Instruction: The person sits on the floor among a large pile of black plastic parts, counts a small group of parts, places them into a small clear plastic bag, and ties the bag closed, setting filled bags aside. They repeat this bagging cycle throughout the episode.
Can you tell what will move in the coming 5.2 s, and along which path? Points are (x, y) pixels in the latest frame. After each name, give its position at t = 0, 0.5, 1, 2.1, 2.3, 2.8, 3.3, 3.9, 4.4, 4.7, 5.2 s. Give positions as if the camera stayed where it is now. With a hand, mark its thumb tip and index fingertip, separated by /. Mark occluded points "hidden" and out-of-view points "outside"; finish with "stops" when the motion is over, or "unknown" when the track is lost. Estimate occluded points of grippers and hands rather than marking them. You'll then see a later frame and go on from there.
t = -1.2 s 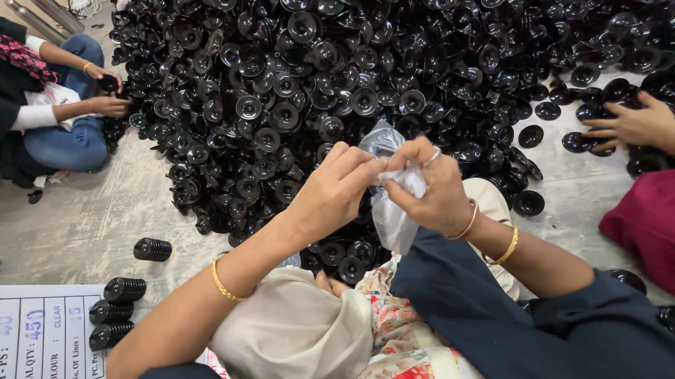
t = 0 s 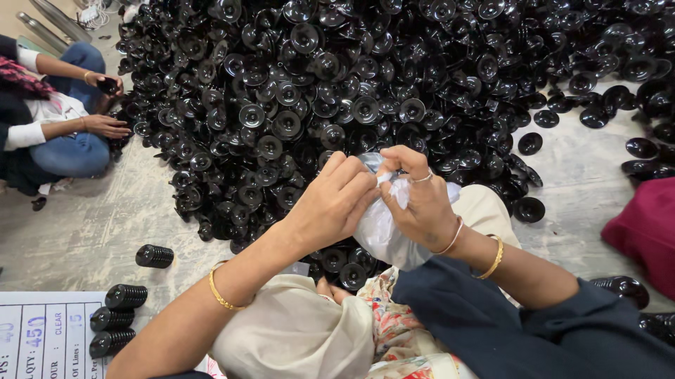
small clear bag of black parts: (370, 168) (364, 176) (364, 180) (362, 180) (361, 199) (378, 175) (382, 179) (354, 167) (366, 210) (363, 201) (359, 235)
bunch of empty translucent plastic bags: (395, 226) (399, 229) (406, 237) (396, 228) (399, 227) (401, 221) (430, 183) (430, 192) (409, 206) (402, 213) (426, 249)
left hand: (375, 194)/(371, 189) (364, 196)/(363, 194) (360, 211)/(362, 208) (357, 192)/(364, 180) (358, 192)/(361, 184) (370, 192)/(376, 180) (369, 183)/(370, 172) (395, 197)/(401, 187) (383, 165)/(385, 153) (381, 165)/(383, 155) (354, 207)/(365, 199)
right hand: (383, 183)/(389, 150) (388, 183)/(384, 167) (379, 197)/(369, 189) (384, 179)/(381, 175) (381, 185)/(374, 174) (402, 177)/(396, 171) (417, 144)/(416, 144) (411, 150)/(407, 147) (401, 160)/(399, 155) (391, 173)/(401, 151) (383, 199)/(381, 172)

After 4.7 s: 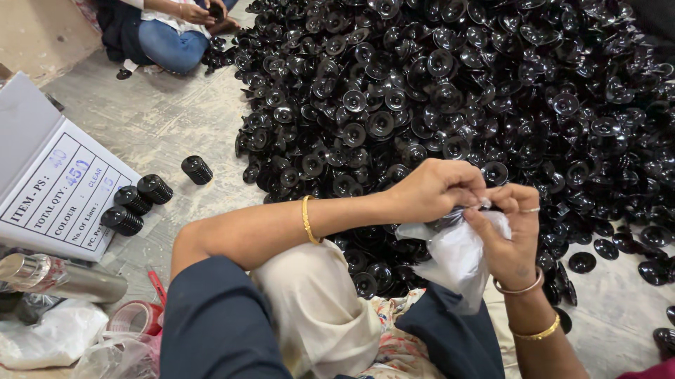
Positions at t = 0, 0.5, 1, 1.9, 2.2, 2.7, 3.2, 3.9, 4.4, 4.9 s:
small clear bag of black parts: (438, 223) (409, 259) (450, 211) (412, 227) (414, 227) (430, 220) (408, 253) (408, 263) (409, 271) (409, 271)
bunch of empty translucent plastic bags: (462, 253) (478, 296) (451, 251) (449, 265) (447, 267) (464, 251) (483, 255) (433, 233) (437, 209) (385, 174)
left hand: (470, 201)/(477, 194) (433, 222)/(453, 221) (443, 224)/(460, 214) (441, 221)/(445, 217) (435, 235)/(452, 224) (428, 229)/(447, 219) (441, 230)/(447, 213) (427, 218)/(444, 205) (416, 201)/(432, 186) (371, 184)/(385, 163)
right hand: (472, 213)/(494, 200) (461, 231)/(467, 207) (459, 228)/(497, 221) (450, 229)/(457, 220) (453, 237)/(462, 230) (451, 235)/(467, 230) (503, 228)/(518, 218) (464, 232)/(484, 205) (565, 374)/(530, 268) (379, 183)/(371, 155)

